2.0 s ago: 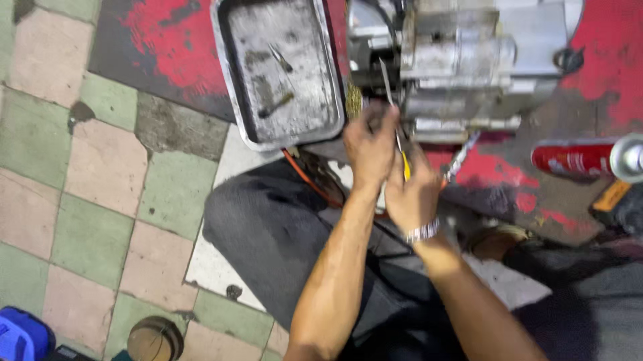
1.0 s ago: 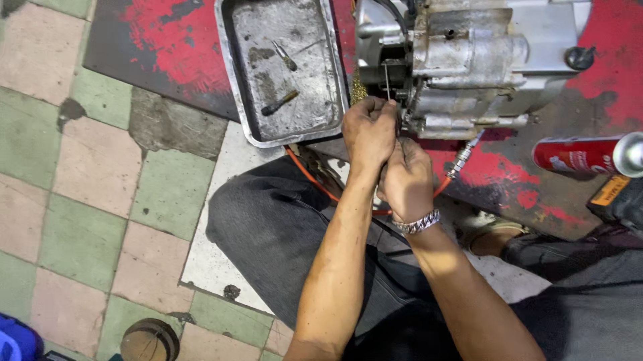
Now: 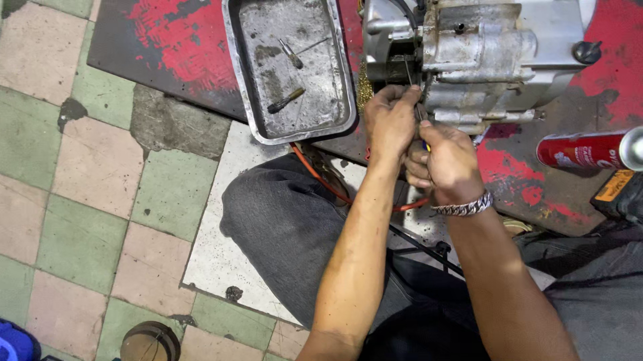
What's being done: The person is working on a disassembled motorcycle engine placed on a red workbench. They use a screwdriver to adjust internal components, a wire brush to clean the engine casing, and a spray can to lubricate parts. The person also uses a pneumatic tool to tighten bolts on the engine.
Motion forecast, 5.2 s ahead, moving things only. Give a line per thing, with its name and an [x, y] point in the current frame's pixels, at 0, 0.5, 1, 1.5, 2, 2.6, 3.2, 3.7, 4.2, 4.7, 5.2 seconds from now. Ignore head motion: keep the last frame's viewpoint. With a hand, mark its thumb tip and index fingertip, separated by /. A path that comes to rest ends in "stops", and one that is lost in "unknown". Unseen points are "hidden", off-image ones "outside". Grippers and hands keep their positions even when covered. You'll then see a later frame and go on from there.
yellow and blue screwdriver: [421, 122] [413, 125] [412, 125] [409, 124] [406, 109] [416, 156] [383, 127] [415, 132] [415, 136] [412, 139] [412, 125]
left hand: [415, 87]/[414, 96] [422, 94]/[422, 102] [417, 93]/[418, 103] [414, 93]/[414, 103] [403, 85]/[404, 93] [422, 133]/[422, 143] [407, 107]/[406, 110] [427, 104]/[415, 112] [419, 118]/[417, 121] [416, 114]/[417, 120] [415, 96]/[410, 103]
right hand: [423, 123]/[424, 142] [406, 131]/[399, 144] [408, 134]/[400, 144] [405, 137]/[396, 144] [403, 125]/[400, 136] [407, 178]/[393, 186] [372, 135]/[355, 130] [414, 147]/[396, 157] [409, 162]/[390, 167] [413, 153]/[392, 161] [419, 149]/[402, 152]

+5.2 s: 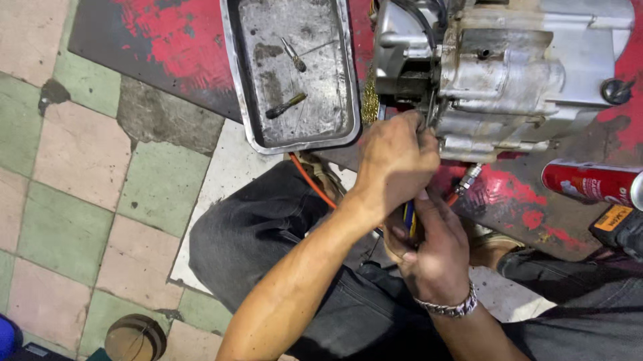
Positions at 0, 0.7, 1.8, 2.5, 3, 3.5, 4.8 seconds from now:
yellow and blue screwdriver: [419, 166] [416, 143] [405, 143] [412, 146] [423, 150] [425, 149] [361, 114]
left hand: [426, 134]/[420, 139] [430, 114]/[421, 121] [411, 109]/[401, 119] [416, 113]/[407, 120] [419, 114]/[409, 124] [417, 113]/[408, 121] [364, 70]/[355, 70]
right hand: [424, 196]/[405, 197] [405, 166]/[389, 181] [411, 167]/[398, 180] [418, 173]/[399, 171] [426, 174]/[422, 181] [425, 166]/[416, 183] [464, 153]/[444, 145]

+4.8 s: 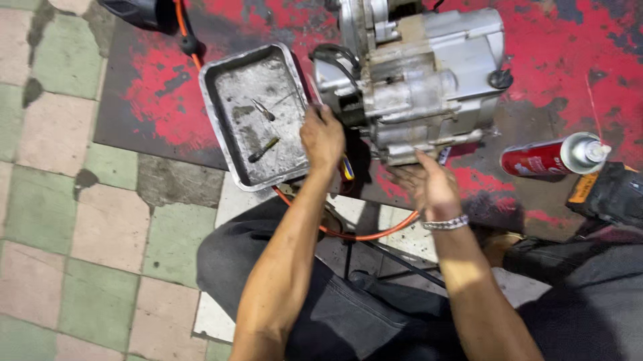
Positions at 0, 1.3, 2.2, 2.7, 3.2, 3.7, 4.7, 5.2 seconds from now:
yellow and blue screwdriver: [333, 138] [368, 151] [365, 154] [373, 151] [371, 149] [374, 146] [364, 165] [374, 165]
metal air blow gun with orange hose: [444, 156] [480, 208] [444, 216] [474, 227] [491, 235] [519, 236] [501, 175] [493, 168]
left hand: [325, 106]/[321, 108] [372, 119]/[368, 118] [383, 139]/[379, 134] [388, 140]/[383, 135] [390, 148]/[382, 136] [388, 147]/[381, 135] [380, 160]/[375, 150] [392, 161]/[385, 158]
right hand: [420, 151]/[407, 150] [461, 195]/[453, 189] [441, 186]/[426, 193] [467, 191]/[452, 195] [485, 186]/[464, 193] [507, 183]/[484, 192] [500, 159]/[483, 161] [465, 166]/[486, 154]

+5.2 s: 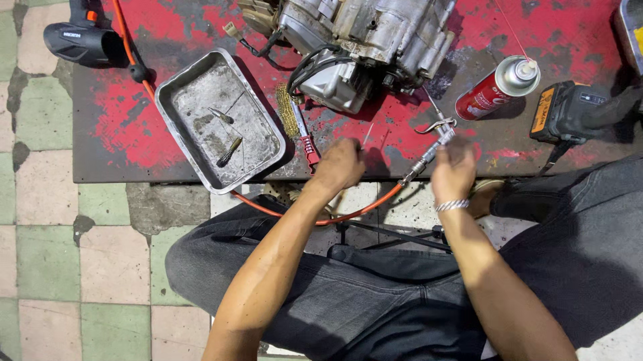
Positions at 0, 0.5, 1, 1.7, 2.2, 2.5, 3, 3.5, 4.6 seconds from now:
yellow and blue screwdriver: [347, 162] [413, 136] [411, 131] [412, 128] [393, 130] [394, 118] [401, 109] [406, 108] [401, 99]
metal air blow gun with orange hose: [443, 134] [431, 118] stops
left hand: [361, 155]/[356, 154] [413, 113]/[420, 120] [413, 109]/[420, 116] [406, 108]/[414, 113] [380, 112]/[389, 118] [383, 102]/[390, 109] [385, 99]/[394, 103] [387, 98]/[397, 100] [378, 96]/[388, 96]
right hand: [435, 147]/[452, 132] [421, 138]/[415, 134] [423, 132]/[415, 133] [415, 131]/[409, 124] [397, 135]/[392, 126] [398, 125]/[394, 116] [408, 112]/[407, 105] [409, 110]/[405, 101] [404, 101]/[403, 94]

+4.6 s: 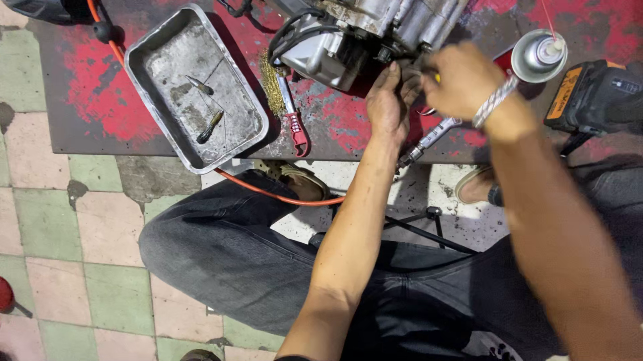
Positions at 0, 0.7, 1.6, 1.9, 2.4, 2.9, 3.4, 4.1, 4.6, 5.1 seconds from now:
yellow and blue screwdriver: [422, 72] [398, 114] [395, 100] [396, 104] [413, 81] [421, 68] [388, 137] [363, 79] [353, 95] [357, 97]
metal air blow gun with orange hose: [448, 123] [448, 123] [448, 123] [448, 123] [448, 123] [448, 123] [448, 123] [477, 162] [438, 163] [433, 166]
left hand: [394, 66]/[406, 65] [391, 83]/[398, 98] [388, 75]/[392, 91] [389, 69]/[394, 87] [395, 55]/[407, 59] [400, 57]/[410, 60] [386, 102]/[388, 109] [368, 60]/[364, 70] [366, 77]/[356, 81] [366, 78]/[355, 78]
right hand: [426, 77]/[425, 67] [407, 119]/[401, 113] [394, 110]/[391, 105] [403, 109]/[402, 98] [418, 84]/[417, 70] [430, 76]/[429, 65] [439, 125]/[465, 126] [461, 136]/[448, 117] [411, 109]/[402, 135] [415, 110]/[403, 140]

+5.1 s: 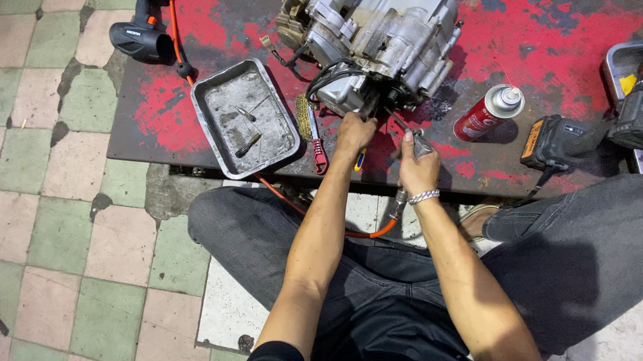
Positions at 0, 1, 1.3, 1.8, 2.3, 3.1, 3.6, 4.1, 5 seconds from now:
yellow and blue screwdriver: [367, 132] [361, 146] [361, 147] [358, 147] [324, 159] [278, 134] hidden hidden hidden
metal air blow gun with orange hose: [419, 143] [416, 144] [415, 146] [424, 148] [419, 181] [260, 78] [278, 75] [278, 71] [280, 65]
red spray can: [486, 113] [486, 113] [486, 113] [486, 113] [486, 113] [486, 113] [482, 126] [442, 121] [439, 59]
silver motorcycle engine: [374, 42] [374, 42] [374, 42] [374, 42] [374, 42] [374, 42] [374, 42] [374, 42] [357, 26]
left hand: [375, 119]/[366, 120] [371, 130]/[362, 134] [371, 130]/[362, 136] [371, 132]/[362, 137] [335, 147]/[342, 147] [282, 104]/[282, 111] [302, 98]/[310, 98] [300, 91]/[320, 94] [344, 57]/[321, 74]
right hand: [409, 131]/[400, 155] [403, 134]/[398, 151] [404, 135]/[400, 152] [413, 137]/[405, 153] [407, 178]/[407, 178] [351, 149]/[355, 137] [466, 140]/[522, 127] [438, 128]/[448, 111] [437, 61]/[441, 42]

